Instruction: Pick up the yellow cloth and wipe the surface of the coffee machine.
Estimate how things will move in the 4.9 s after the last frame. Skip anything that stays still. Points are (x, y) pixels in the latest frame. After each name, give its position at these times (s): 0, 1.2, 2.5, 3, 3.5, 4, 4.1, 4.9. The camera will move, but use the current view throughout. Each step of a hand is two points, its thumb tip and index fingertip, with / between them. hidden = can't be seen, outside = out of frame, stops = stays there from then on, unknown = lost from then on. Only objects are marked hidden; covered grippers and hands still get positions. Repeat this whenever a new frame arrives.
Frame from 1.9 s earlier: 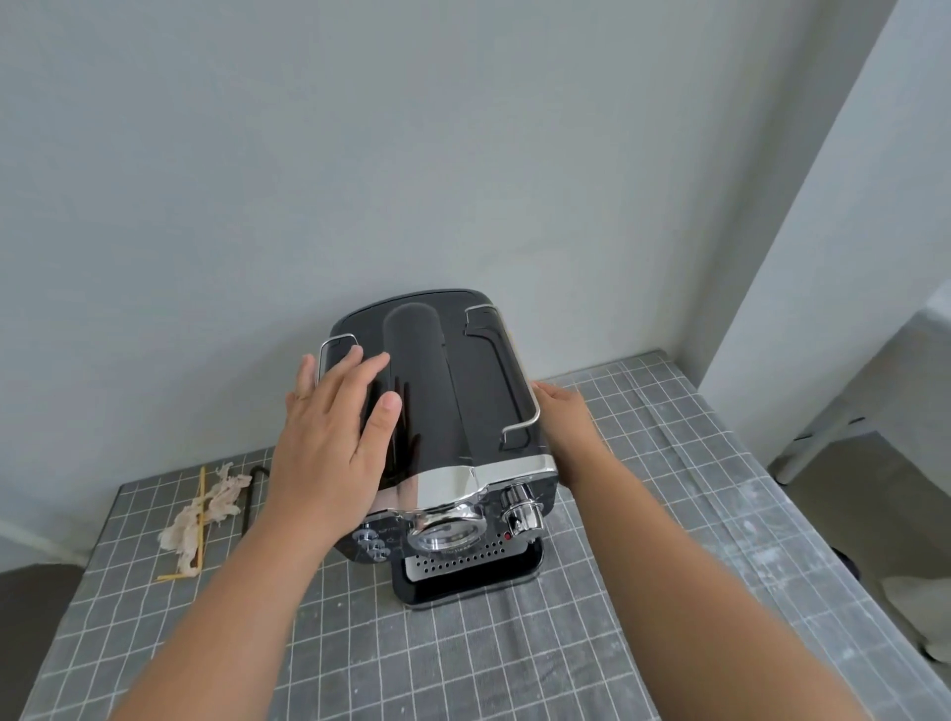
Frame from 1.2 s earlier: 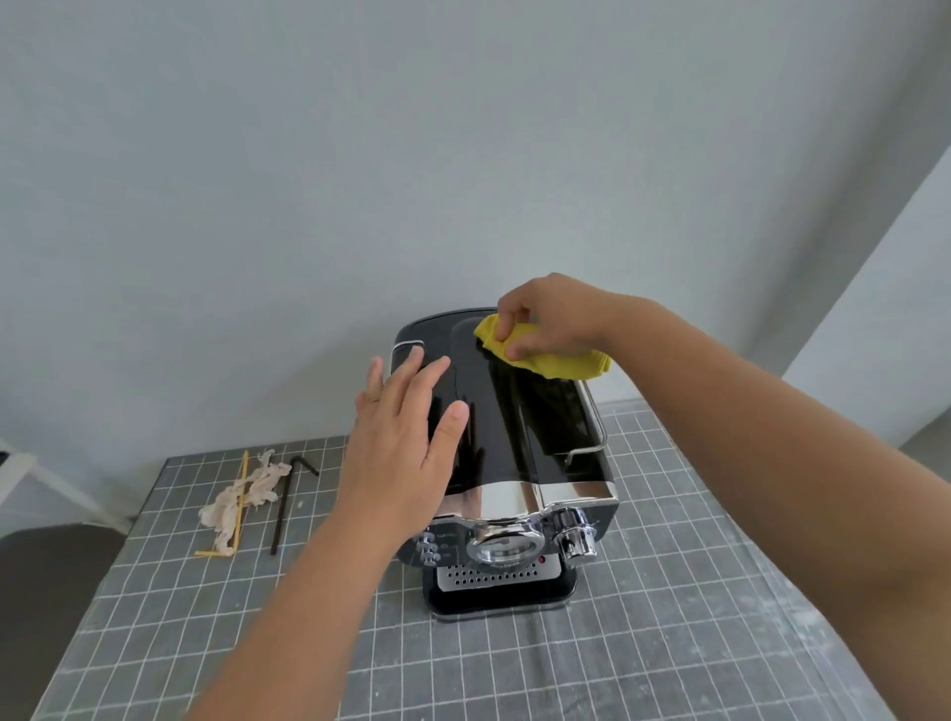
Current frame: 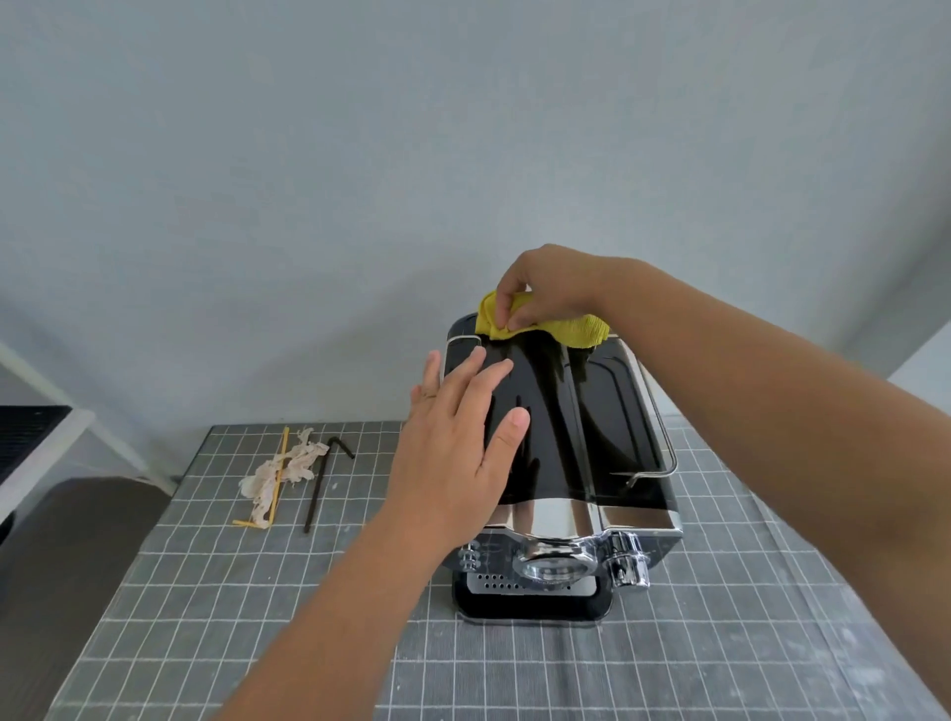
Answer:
yellow cloth: (547, 323) (627, 335) (717, 299) (739, 543) (618, 628) outside outside outside
left hand: (516, 406)/(507, 358) (514, 414)/(503, 366) (514, 413)/(504, 368) (743, 646)/(704, 535) (566, 713)/(587, 709) outside outside outside
right hand: (510, 327)/(501, 326) (590, 321)/(590, 314) (720, 265)/(691, 265) (863, 480)/(722, 469) (689, 577)/(597, 564) outside outside outside

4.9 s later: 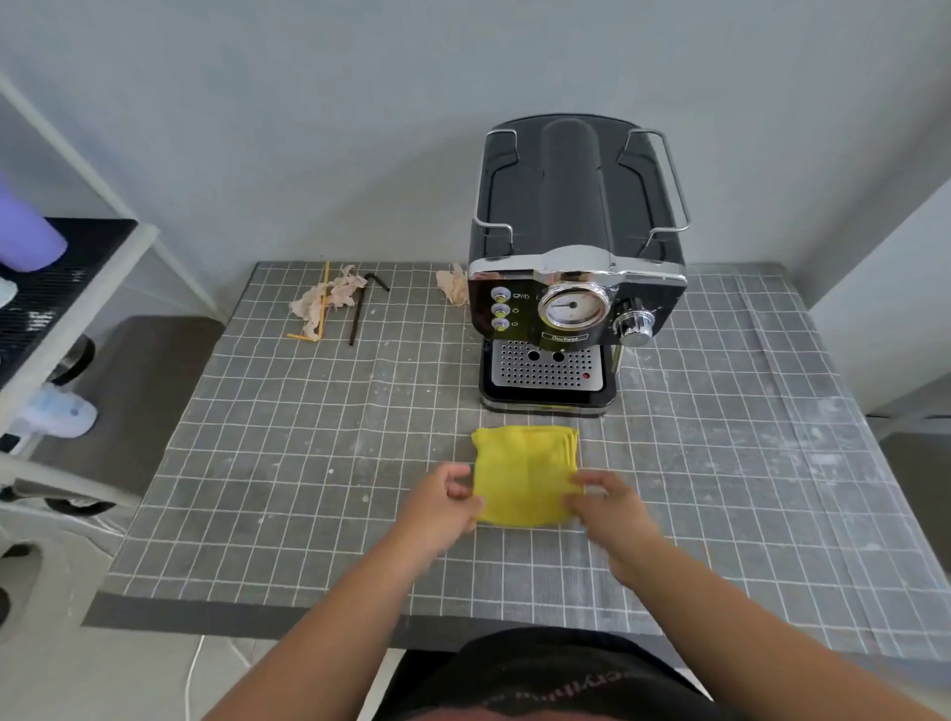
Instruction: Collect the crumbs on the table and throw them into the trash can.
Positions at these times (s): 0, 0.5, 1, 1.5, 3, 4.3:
crumpled tissue scrap: (308, 308) (308, 308) (308, 308) (309, 300) (452, 365) hidden
crumpled tissue scrap: (346, 287) (346, 287) (346, 287) (346, 287) (346, 287) (359, 311)
crumpled tissue wad: (453, 284) (453, 284) (453, 284) (450, 274) (512, 430) (423, 377)
left hand: (482, 499)/(473, 471) (413, 417)/(408, 393) (339, 352)/(336, 333) (311, 312)/(309, 288) (445, 371)/(455, 361) (346, 310)/(357, 306)
right hand: (565, 497)/(570, 476) (490, 433)/(477, 425) (403, 344)/(407, 330) (435, 308)/(441, 267) (520, 431)/(516, 411) (426, 377)/(430, 368)

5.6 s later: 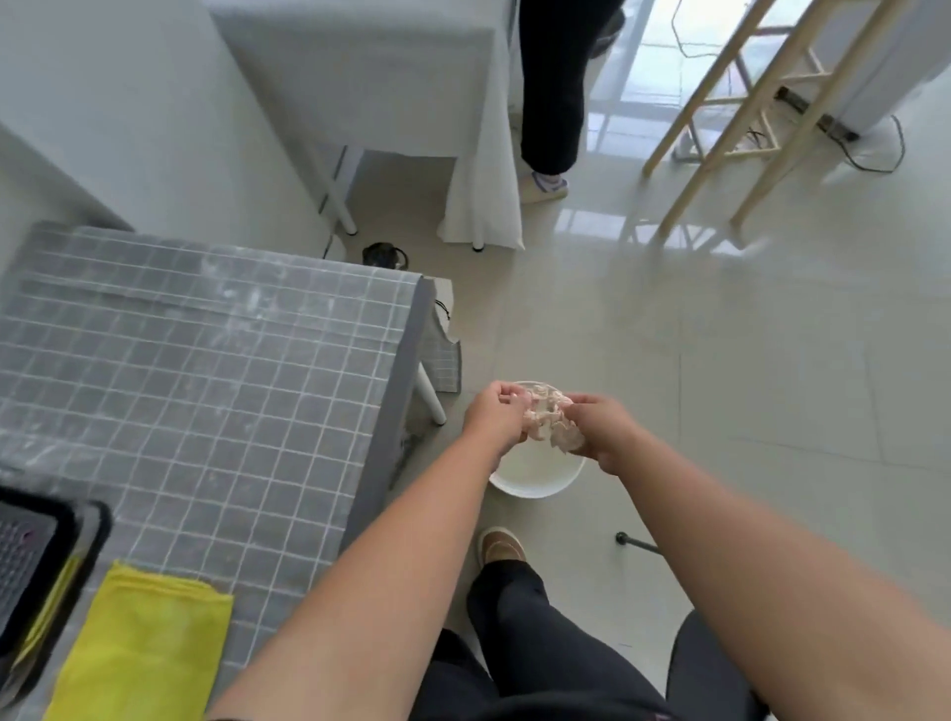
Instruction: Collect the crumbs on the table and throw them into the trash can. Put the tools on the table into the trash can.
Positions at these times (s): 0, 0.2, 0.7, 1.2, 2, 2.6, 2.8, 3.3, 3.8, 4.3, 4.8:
yellow bent straw: outside outside outside outside outside outside outside outside outside (238, 587) (514, 436)
dark brown bent straw: outside outside outside outside outside outside outside outside outside (231, 499) (555, 394)
left hand: (527, 397)/(528, 399) (521, 375)/(531, 386) (474, 360)/(493, 367) (198, 546)/(220, 541) outside outside outside outside outside (243, 630)/(240, 622) (507, 460)/(507, 450)
right hand: (565, 419)/(551, 406) (583, 420)/(568, 414) (569, 396)/(561, 400) (255, 489)/(241, 496) outside outside outside outside outside (274, 523)/(262, 539) (570, 442)/(553, 423)

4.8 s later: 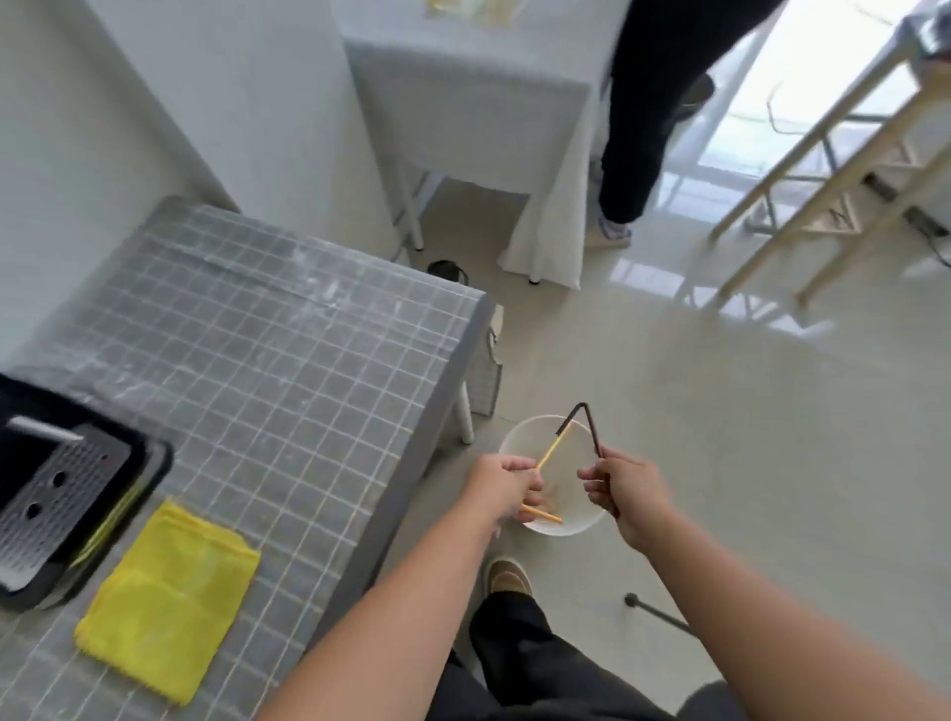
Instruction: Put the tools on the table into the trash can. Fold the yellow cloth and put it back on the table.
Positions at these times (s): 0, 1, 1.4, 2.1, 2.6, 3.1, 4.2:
yellow cloth: (169, 599) (169, 599) (169, 599) (171, 592) (151, 605) (103, 714) outside
dark brown bent straw: (591, 428) hidden hidden (457, 551) (457, 551) hidden hidden
left hand: (535, 480)/(536, 471) (432, 454)/(441, 445) (195, 603)/(180, 598) (154, 637)/(127, 652) (123, 667)/(109, 667) outside outside
right hand: (599, 476)/(585, 456) (516, 440)/(500, 438) (316, 466)/(295, 477) (205, 558)/(211, 521) (199, 593)/(206, 563) (108, 696)/outside outside

